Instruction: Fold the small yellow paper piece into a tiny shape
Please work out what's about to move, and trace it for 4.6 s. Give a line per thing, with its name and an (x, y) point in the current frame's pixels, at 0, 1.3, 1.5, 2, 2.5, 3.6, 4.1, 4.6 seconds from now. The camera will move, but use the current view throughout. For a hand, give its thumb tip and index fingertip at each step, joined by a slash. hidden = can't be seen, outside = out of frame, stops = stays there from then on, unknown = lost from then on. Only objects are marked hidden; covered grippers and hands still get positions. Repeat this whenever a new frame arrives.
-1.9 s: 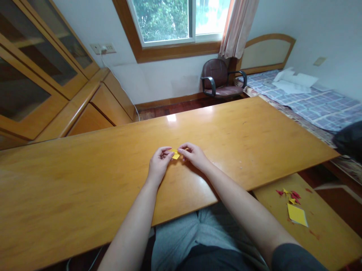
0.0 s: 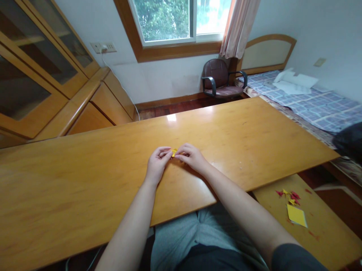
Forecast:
left hand: (173, 153)/(170, 149) (176, 157)/(175, 156) (176, 157)/(175, 155) (174, 155)/(174, 156) (175, 156)/(173, 157) (175, 155)/(172, 150) stops

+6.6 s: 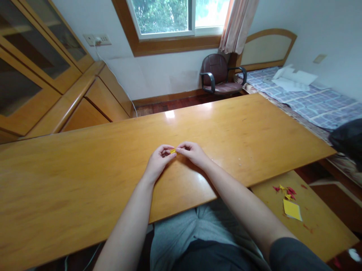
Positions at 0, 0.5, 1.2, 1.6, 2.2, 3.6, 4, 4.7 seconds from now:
small folded yellow paper: (173, 151) (175, 152) (173, 150) (173, 150) (171, 139) (175, 139) stops
left hand: (177, 154)/(174, 150) (178, 155)/(174, 149) (177, 154)/(173, 148) (177, 153)/(174, 149) (177, 142)/(173, 146) (178, 142)/(178, 145) (179, 143)/(179, 144) (173, 136)/(175, 140)
right hand: (176, 150)/(176, 151) (176, 148)/(178, 152) (175, 151)/(176, 152) (175, 150)/(176, 151) (173, 139)/(174, 140) (177, 138)/(178, 140) stops

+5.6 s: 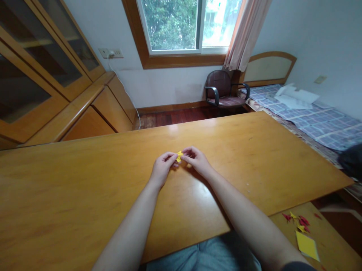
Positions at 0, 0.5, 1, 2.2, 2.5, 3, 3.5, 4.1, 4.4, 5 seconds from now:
left hand: (179, 155)/(178, 158) (181, 158)/(180, 160) (180, 157)/(177, 161) (183, 160)/(181, 166) (182, 159)/(183, 165) (183, 160)/(183, 165) (183, 160)/(185, 165) (184, 160)/(184, 165) (184, 160)/(183, 165) (186, 162)/(184, 168)
right hand: (181, 158)/(182, 154) (182, 156)/(184, 152) (183, 157)/(184, 150) (183, 156)/(185, 150) (183, 156)/(186, 150) (183, 156)/(185, 150) (184, 155)/(186, 150) stops

